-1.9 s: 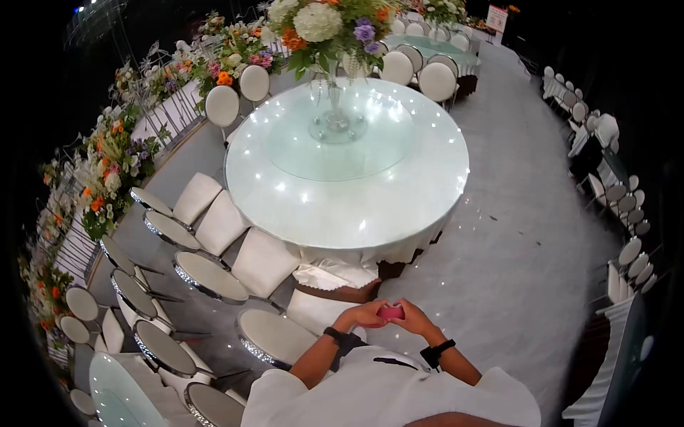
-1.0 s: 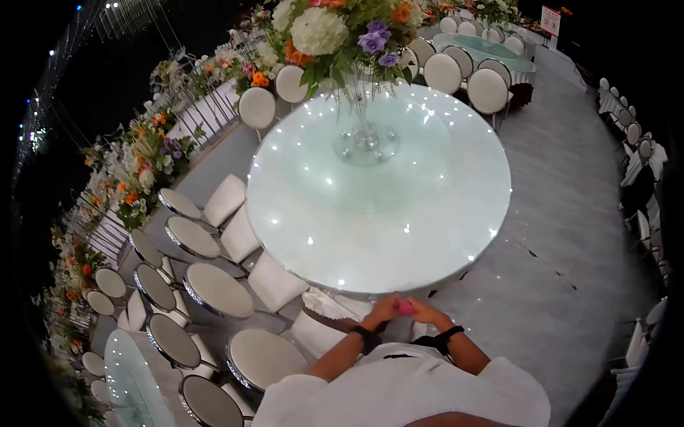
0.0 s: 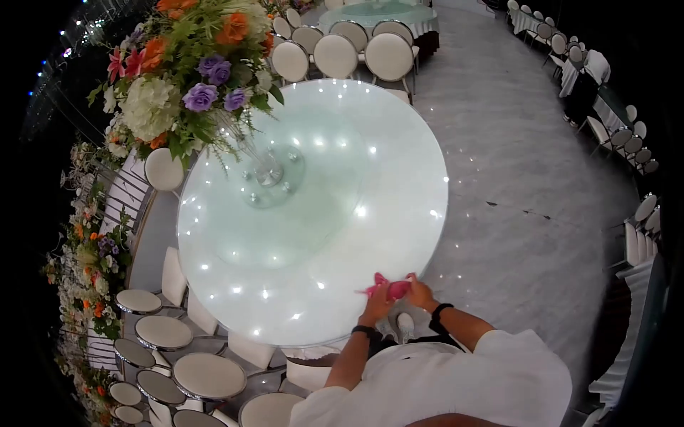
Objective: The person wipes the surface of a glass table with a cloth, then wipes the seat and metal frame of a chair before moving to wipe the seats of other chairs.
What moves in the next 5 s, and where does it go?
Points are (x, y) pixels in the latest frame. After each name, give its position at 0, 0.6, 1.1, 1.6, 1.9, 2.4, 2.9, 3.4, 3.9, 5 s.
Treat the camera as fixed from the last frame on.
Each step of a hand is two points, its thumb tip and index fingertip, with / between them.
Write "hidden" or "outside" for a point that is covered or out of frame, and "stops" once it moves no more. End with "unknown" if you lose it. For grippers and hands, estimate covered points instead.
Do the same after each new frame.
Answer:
pink cleaning cloth: (391, 287) (340, 305) (386, 291) (347, 305) (357, 299) (420, 237) (390, 289) (430, 246) (425, 257) (442, 206)
left hand: (398, 297)/(393, 279) (337, 314)/(333, 300) (393, 295)/(393, 284) (342, 311)/(336, 304) (361, 306)/(352, 297) (431, 253)/(417, 235) (399, 295)/(381, 292) (448, 254)/(437, 249) (432, 274)/(420, 270) (443, 220)/(438, 228)
right hand: (412, 283)/(411, 275) (353, 311)/(350, 300) (402, 294)/(402, 290) (361, 311)/(348, 300) (384, 296)/(367, 284) (436, 247)/(435, 239) (420, 289)/(403, 285) (444, 250)/(435, 237) (447, 254)/(436, 241) (445, 194)/(435, 185)

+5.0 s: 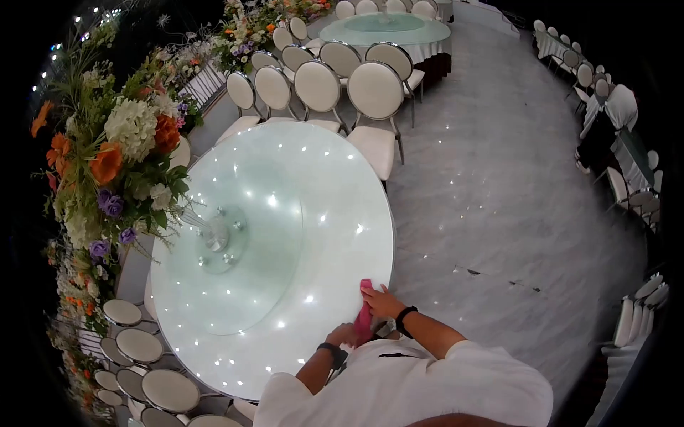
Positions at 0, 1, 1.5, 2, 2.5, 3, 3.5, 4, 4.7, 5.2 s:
pink cleaning cloth: (363, 316) (358, 280) (384, 243) (387, 238) (372, 191) (359, 161) (361, 191) (342, 164) (350, 185) (347, 173)
left hand: (360, 332)/(353, 338) (356, 298)/(350, 285) (387, 259)/(371, 253) (386, 248)/(373, 247) (391, 198)/(371, 184) (362, 169)/(344, 163) (378, 198)/(353, 194) (342, 169)/(324, 175) (346, 193)/(341, 205) (345, 187)/(329, 191)
right hand: (370, 304)/(362, 290) (369, 276)/(366, 264) (387, 231)/(375, 220) (393, 228)/(383, 223) (387, 197)/(376, 194) (371, 158)/(365, 155) (380, 177)/(378, 181) (352, 152)/(343, 153) (357, 161)/(350, 164) (370, 154)/(352, 155)

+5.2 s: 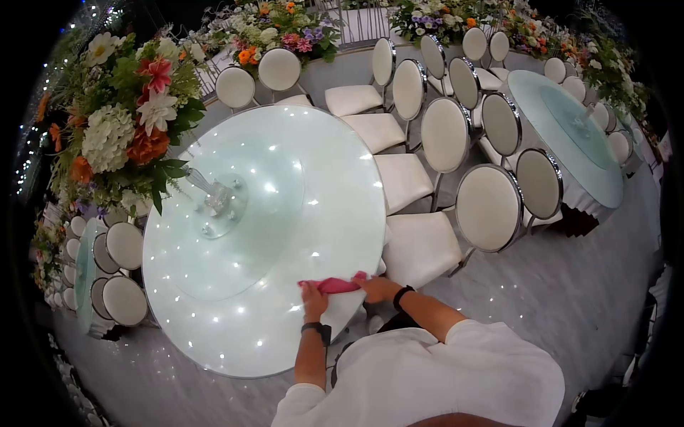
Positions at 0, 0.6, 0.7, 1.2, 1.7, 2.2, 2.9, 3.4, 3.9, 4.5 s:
pink cleaning cloth: (335, 285) (329, 271) (340, 268) (333, 284) (344, 288) (356, 292) (368, 282) (415, 299) (511, 255) (524, 206)
left hand: (324, 290)/(310, 277) (312, 257)/(301, 245) (329, 249)/(322, 236) (313, 288)/(311, 277) (346, 305)/(337, 291) (355, 316)/(349, 299) (370, 298)/(365, 292) (424, 297)/(421, 294) (514, 255)/(510, 264) (520, 201)/(518, 189)
right hand: (366, 297)/(354, 278) (358, 289)/(348, 277) (363, 290)/(354, 276) (365, 296)/(354, 277) (360, 307)/(354, 290) (371, 310)/(365, 290) (380, 297)/(373, 281) (420, 297)/(414, 294) (512, 254)/(513, 237) (528, 204)/(532, 195)

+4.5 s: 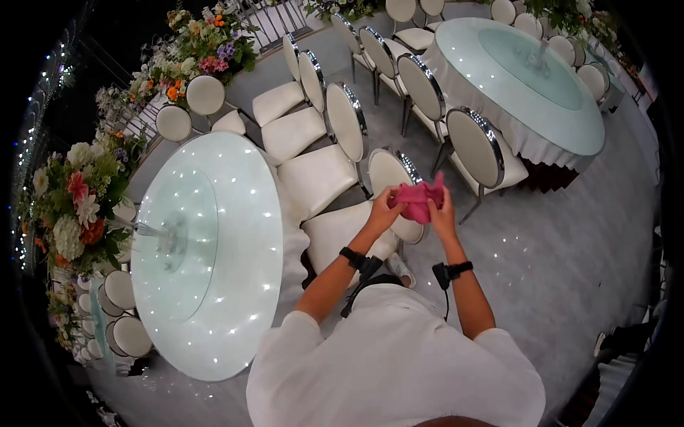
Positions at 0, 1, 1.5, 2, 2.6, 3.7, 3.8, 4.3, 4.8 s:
pink cleaning cloth: (416, 200) (400, 160) (412, 178) (390, 161) (387, 163) (377, 157) (379, 156) hidden hidden
left hand: (403, 198)/(400, 182) (392, 153)/(396, 151) (407, 182)/(410, 163) (412, 173)/(399, 157) (419, 169)/(408, 154) (408, 144)/(405, 149) (410, 147)/(407, 151) (399, 148)/(397, 151) (391, 151)/(390, 155)
right hand: (425, 194)/(433, 181) (392, 165)/(395, 144) (419, 208)/(411, 182) (400, 179)/(395, 168) (407, 191)/(402, 177) (394, 167)/(397, 164) (395, 172)/(398, 167) (384, 163)/(390, 156) (383, 161)/(389, 155)

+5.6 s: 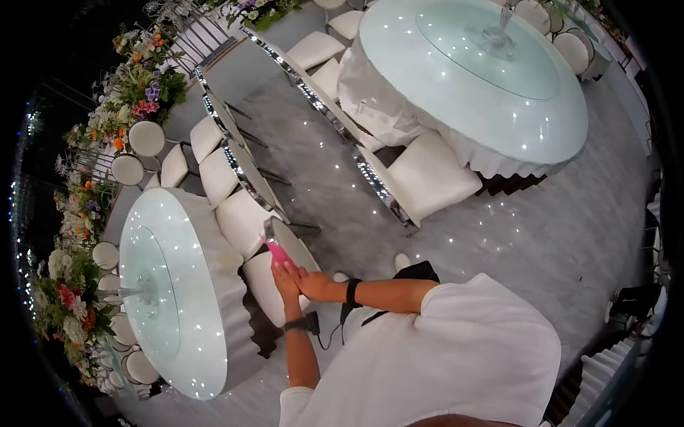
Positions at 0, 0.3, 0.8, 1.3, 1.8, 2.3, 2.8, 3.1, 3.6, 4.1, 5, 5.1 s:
pink cleaning cloth: (278, 255) (299, 278) (385, 173) (357, 148) (364, 155) (376, 198) (376, 193) (380, 159) (404, 213) (411, 233) (493, 135) (489, 127)
left hand: (282, 266)/(277, 262) (302, 271)/(290, 270) (387, 188)/(389, 175) (360, 149)/(364, 147) (370, 167)/(369, 153) (379, 191)/(378, 185) (375, 176)/(376, 175) (376, 172)/(377, 162) (415, 224)/(407, 205) (411, 219)/(404, 208) (491, 136)/(488, 130) (482, 122)/(478, 118)
right hand: (301, 285)/(290, 262) (335, 283)/(318, 272) (388, 208)/(391, 189) (355, 166)/(363, 152) (368, 194)/(373, 169) (373, 214)/(385, 195) (368, 195)/(379, 189) (371, 184)/(377, 170) (410, 237)/(411, 220) (428, 241)/(423, 236) (497, 141)/(497, 130) (499, 147)/(500, 134)

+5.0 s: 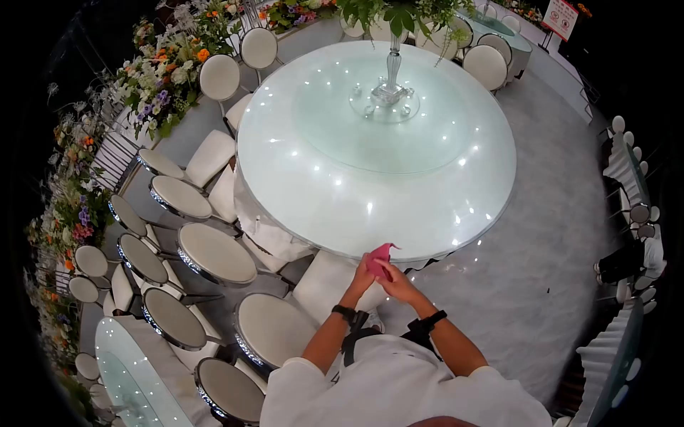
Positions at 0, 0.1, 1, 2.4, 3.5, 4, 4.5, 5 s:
pink cleaning cloth: (379, 262) (374, 251) (325, 213) (343, 223) (413, 243) (422, 230) (424, 246) (430, 242)
left hand: (379, 260)/(376, 250) (366, 247)/(362, 240) (331, 221)/(316, 208) (336, 222)/(318, 211) (427, 267)/(417, 260) (389, 325)/(378, 316) (384, 260)/(380, 259) (429, 259)/(424, 260)
right hand: (379, 277)/(379, 260) (388, 274)/(389, 256) (351, 235)/(341, 225) (381, 260)/(372, 242) (427, 234)/(421, 223) (410, 256)/(415, 232) (432, 260)/(432, 248) (435, 251)/(438, 250)

